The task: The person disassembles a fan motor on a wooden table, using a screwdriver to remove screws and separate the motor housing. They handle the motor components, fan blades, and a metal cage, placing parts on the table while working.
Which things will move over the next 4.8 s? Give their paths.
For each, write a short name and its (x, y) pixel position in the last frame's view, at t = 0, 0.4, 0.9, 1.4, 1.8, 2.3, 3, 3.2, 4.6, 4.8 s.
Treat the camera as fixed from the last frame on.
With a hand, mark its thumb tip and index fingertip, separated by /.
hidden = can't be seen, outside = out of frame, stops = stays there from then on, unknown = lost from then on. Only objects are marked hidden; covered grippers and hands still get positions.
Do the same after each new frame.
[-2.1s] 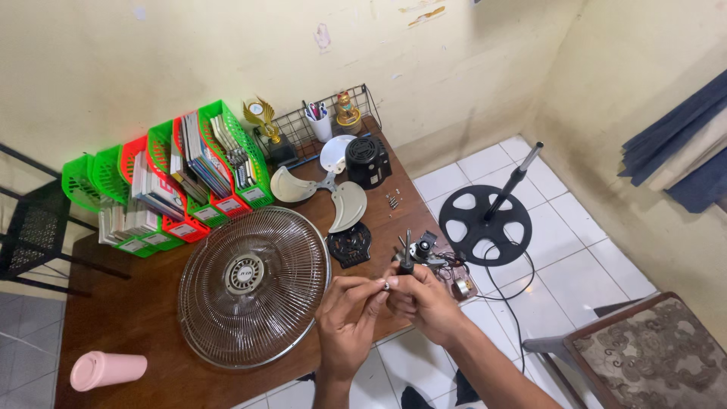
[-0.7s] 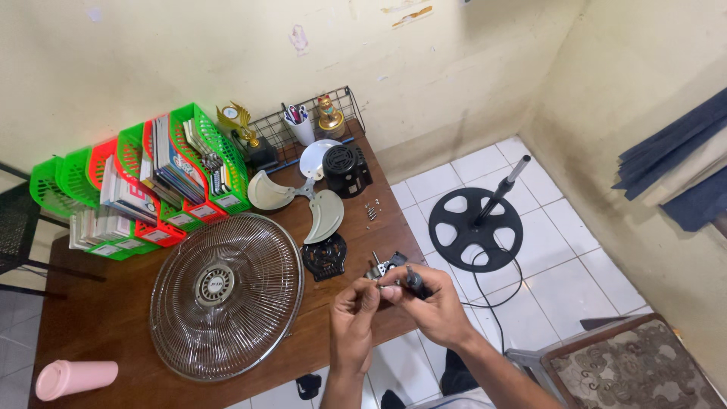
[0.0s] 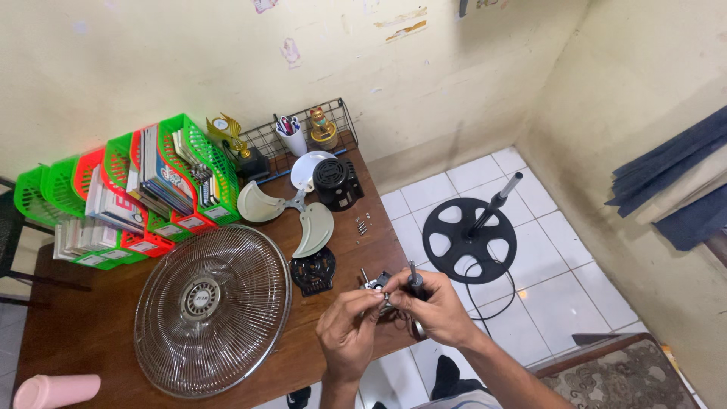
black-handled screwdriver: (416, 284) (426, 277) (443, 277) (459, 280) (455, 285) (443, 280) (424, 281) (411, 278) (387, 240) (385, 238)
small silver screw: (385, 295) (394, 289) (407, 289) (417, 287) (415, 289) (409, 288) (377, 286) (378, 283) hidden hidden
left hand: (383, 302)/(378, 295) (391, 296)/(388, 289) (404, 292)/(406, 284) (410, 290)/(419, 287) (409, 288)/(421, 288) (407, 294)/(407, 289) (371, 282)/(382, 292) (368, 279)/(382, 278) (345, 270)/(344, 274) (346, 266)/(343, 269)
right hand: (391, 296)/(384, 295) (402, 293)/(397, 290) (417, 291)/(414, 288) (427, 292)/(423, 282) (427, 294)/(422, 283) (418, 289)/(415, 290) (398, 289)/(394, 284) (387, 290)/(380, 279) (371, 249)/(373, 251) (376, 247)/(372, 245)

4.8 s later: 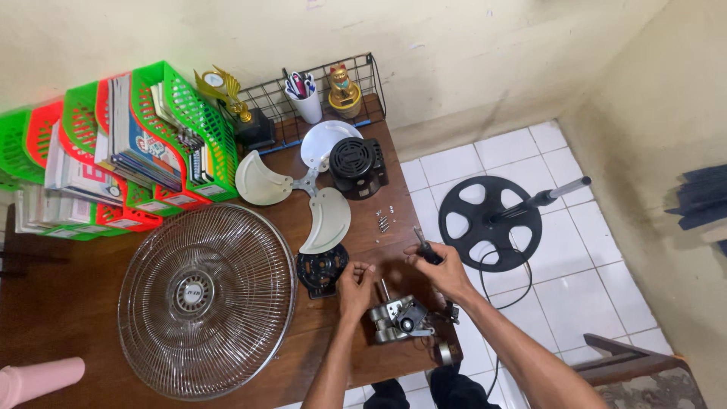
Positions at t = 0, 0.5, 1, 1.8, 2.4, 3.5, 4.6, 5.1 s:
black-handled screwdriver: (426, 250) (388, 239) (383, 238) (414, 246) (440, 312) (438, 363) (422, 351) (410, 318)
metal fan motor: (396, 319) (396, 319) (396, 319) (396, 319) (416, 318) (407, 327) (397, 326) (394, 316)
left hand: (371, 267)/(367, 269) (373, 252)/(368, 249) (374, 244)/(371, 238) (366, 256)/(359, 247) (428, 330)/(414, 302) (399, 318)/(377, 306) (388, 311)/(366, 306) (388, 307)/(365, 305)
right hand: (415, 260)/(409, 255) (388, 244)/(385, 238) (385, 243)/(384, 222) (406, 253)/(408, 245) (437, 325)/(420, 296) (443, 369)/(427, 344) (421, 353)/(426, 342) (410, 318)/(419, 318)

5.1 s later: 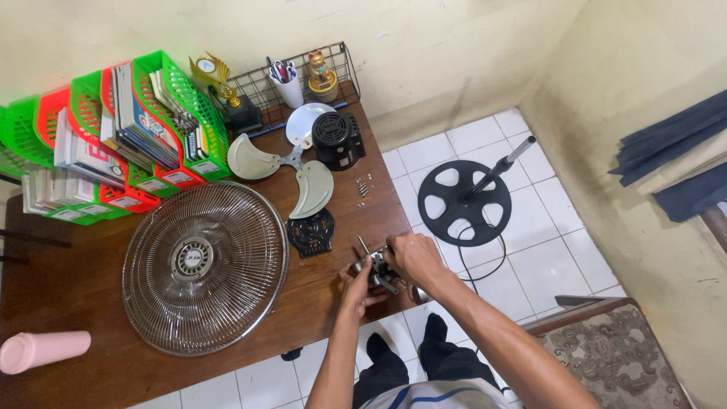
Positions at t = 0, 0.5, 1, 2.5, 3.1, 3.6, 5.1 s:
left hand: (370, 257)/(350, 263) (369, 257)/(355, 263) (369, 257)/(354, 262) (367, 258)/(353, 261) (378, 278)/(364, 244) (381, 281)/(363, 246) (381, 280)/(356, 245)
right hand: (387, 251)/(395, 252) (379, 241)/(392, 245) (380, 240)/(392, 244) (379, 239)/(390, 242) (384, 241)/(389, 242) (375, 246)/(388, 245) (367, 256)/(375, 246)

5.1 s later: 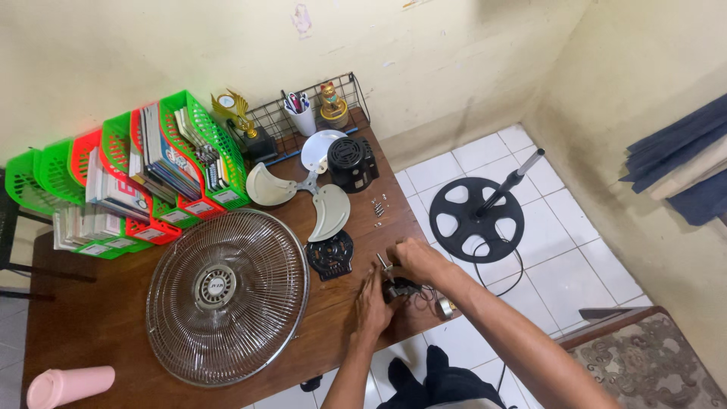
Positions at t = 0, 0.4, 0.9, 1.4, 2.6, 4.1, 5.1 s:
left hand: (405, 298)/(377, 264) (406, 296)/(383, 262) (407, 295)/(397, 268) (398, 271)/(393, 266) (399, 269)/(400, 260) stops
right hand: (390, 273)/(398, 263) (397, 258)/(406, 258) (398, 260)/(413, 247) (404, 257)/(411, 248) (409, 256)/(405, 253) stops

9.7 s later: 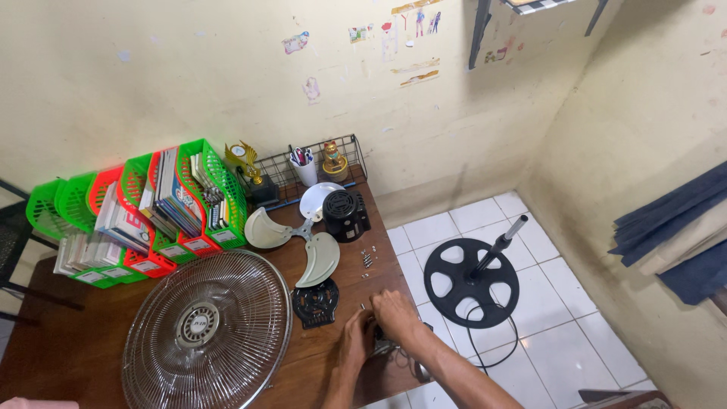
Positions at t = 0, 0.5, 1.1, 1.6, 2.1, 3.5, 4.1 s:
right hand: (382, 309)/(380, 307) (377, 310)/(379, 308) (365, 314)/(378, 308) (381, 310)/(386, 313) (364, 310)/(383, 303) (381, 311)/(380, 311) (385, 312)/(387, 313)

